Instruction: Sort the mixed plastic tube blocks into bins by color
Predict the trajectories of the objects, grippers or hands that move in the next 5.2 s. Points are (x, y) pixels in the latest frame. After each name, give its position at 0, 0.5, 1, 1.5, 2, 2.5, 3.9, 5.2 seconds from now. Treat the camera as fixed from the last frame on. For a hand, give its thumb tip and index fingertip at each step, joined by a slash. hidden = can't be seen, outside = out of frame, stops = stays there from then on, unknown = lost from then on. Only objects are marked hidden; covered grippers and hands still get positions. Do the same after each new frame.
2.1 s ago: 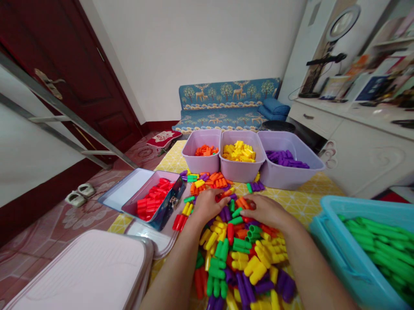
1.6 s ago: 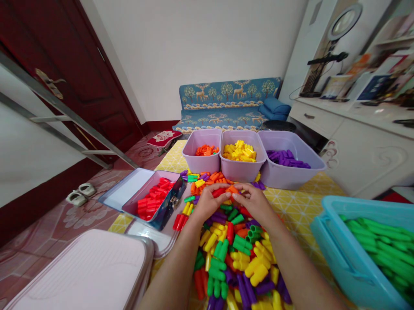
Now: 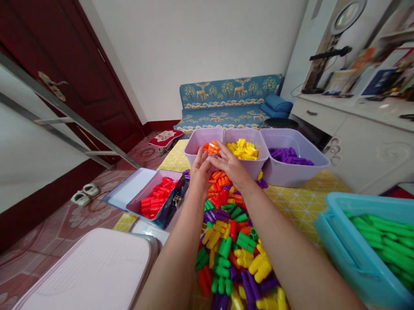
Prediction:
pile of mixed tube blocks: (236, 244) (236, 244) (242, 247) (237, 221) stops
green tube block cluster: (253, 234) (253, 234) (253, 234) (253, 234) (253, 234) (230, 191) (230, 194) (220, 193)
left hand: (212, 158)/(204, 147) (230, 226)/(228, 199) outside/(221, 240) (238, 213)/(231, 187) (226, 222)/(213, 200) (234, 199)/(232, 182) (236, 198)/(236, 188) (224, 189)/(227, 187)
right hand: (210, 159)/(212, 142) (244, 213)/(240, 197) outside/(274, 257) (243, 210)/(248, 187) (251, 222)/(257, 199) (234, 194)/(233, 183) (242, 199)/(236, 182) (248, 204)/(247, 189)

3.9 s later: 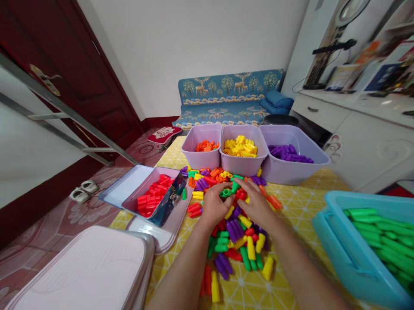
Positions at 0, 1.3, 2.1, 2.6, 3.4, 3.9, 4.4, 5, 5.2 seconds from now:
teal plastic bin: (373, 245) (373, 245) (373, 245) (381, 239) (352, 209) (350, 209) (347, 209) stops
green tube block cluster: (227, 192) (217, 190) hidden hidden hidden hidden hidden hidden hidden
green tube block: hidden hidden hidden hidden hidden hidden hidden (233, 190) (238, 182)
left hand: (233, 195)/(234, 185) (222, 187)/(224, 184) (221, 187)/(224, 188) (220, 187)/(224, 187) (221, 187)/(224, 188) (221, 188)/(224, 188) (221, 187)/(225, 185) (228, 197)/(229, 185) (224, 192)/(224, 186)
right hand: (240, 197)/(234, 179) (246, 202)/(245, 187) (248, 200)/(245, 190) (330, 238)/(330, 212) (287, 197)/(285, 182) (262, 186)/(263, 167) (234, 195)/(235, 185) (234, 194)/(232, 187) (238, 187)/(237, 181)

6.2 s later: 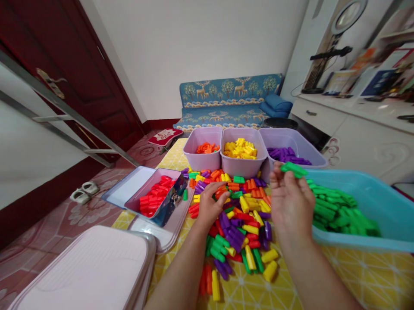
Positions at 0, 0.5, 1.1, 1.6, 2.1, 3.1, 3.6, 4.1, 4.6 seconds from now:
orange tube block: hidden hidden hidden (232, 187) (236, 184) (225, 187) (211, 171) (207, 152) hidden
left hand: (228, 192)/(227, 184) (226, 190)/(224, 182) (232, 200)/(228, 182) (228, 193)/(225, 183) (232, 201)/(225, 177) (222, 188)/(223, 184) (208, 171)/(206, 167) (207, 158)/(203, 151) (198, 150)/(199, 147)
right hand: (289, 170)/(288, 172) (258, 173)/(250, 170) (238, 194)/(238, 180) (232, 192)/(229, 182) (237, 185)/(233, 183) (231, 190)/(229, 185) (231, 192)/(231, 191) stops

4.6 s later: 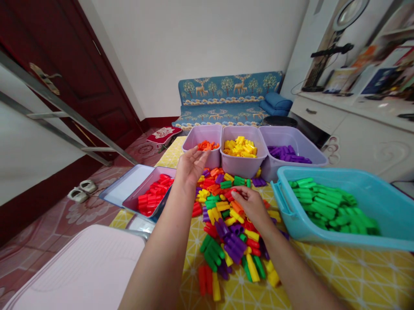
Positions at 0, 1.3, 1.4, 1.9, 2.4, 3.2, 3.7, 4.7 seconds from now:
teal plastic bin: (343, 208) (343, 208) (343, 208) (345, 209) (346, 209) (350, 212) stops
green tube block: hidden hidden hidden hidden hidden (239, 182) (234, 185) (259, 165)
left hand: (197, 148)/(199, 145) (167, 176)/(176, 172) (171, 175)/(181, 170) (209, 180)/(211, 178) (208, 181)/(209, 178) (214, 186)/(213, 183) (228, 198)/(228, 184) (227, 195)/(227, 186)
right hand: (231, 192)/(230, 191) (238, 187)/(236, 185) (238, 187)/(236, 185) (269, 184)/(263, 177) (273, 183)/(270, 174) (242, 193)/(243, 182) (236, 198)/(232, 189) (258, 178)/(263, 168)

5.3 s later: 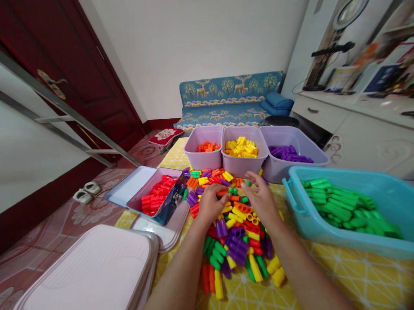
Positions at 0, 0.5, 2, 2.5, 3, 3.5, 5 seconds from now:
left hand: (229, 194)/(229, 190) (227, 191)/(228, 187) (219, 186)/(218, 180) (231, 197)/(231, 179) (231, 193)/(233, 191) (232, 193)/(229, 199) (216, 186)/(209, 187)
right hand: (243, 185)/(247, 172) (238, 189)/(237, 188) (240, 188)/(241, 181) (233, 193)/(232, 181) (232, 191)/(230, 186) (235, 188)/(233, 185) (240, 194)/(242, 190)

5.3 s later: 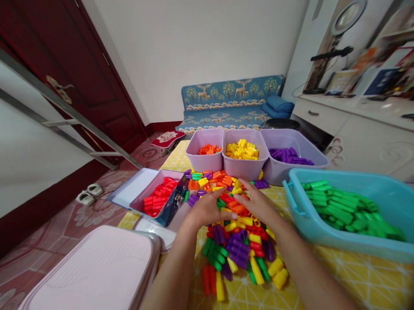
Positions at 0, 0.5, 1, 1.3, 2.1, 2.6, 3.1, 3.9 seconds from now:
yellow tube block: hidden hidden (232, 190) (227, 185) (228, 191) (242, 207) hidden hidden
left hand: (234, 216)/(226, 190) (231, 205)/(225, 182) (230, 198)/(227, 183) (227, 191)/(224, 182) (221, 184)/(227, 188) (210, 181)/(214, 183) (201, 184)/(200, 175) (210, 181)/(212, 176)
right hand: (236, 194)/(237, 178) (240, 187)/(232, 184) (234, 188)/(230, 182) (233, 189)/(232, 180) (234, 186)/(233, 185) (240, 197)/(236, 198) (240, 185)/(239, 181) (233, 196)/(231, 192)

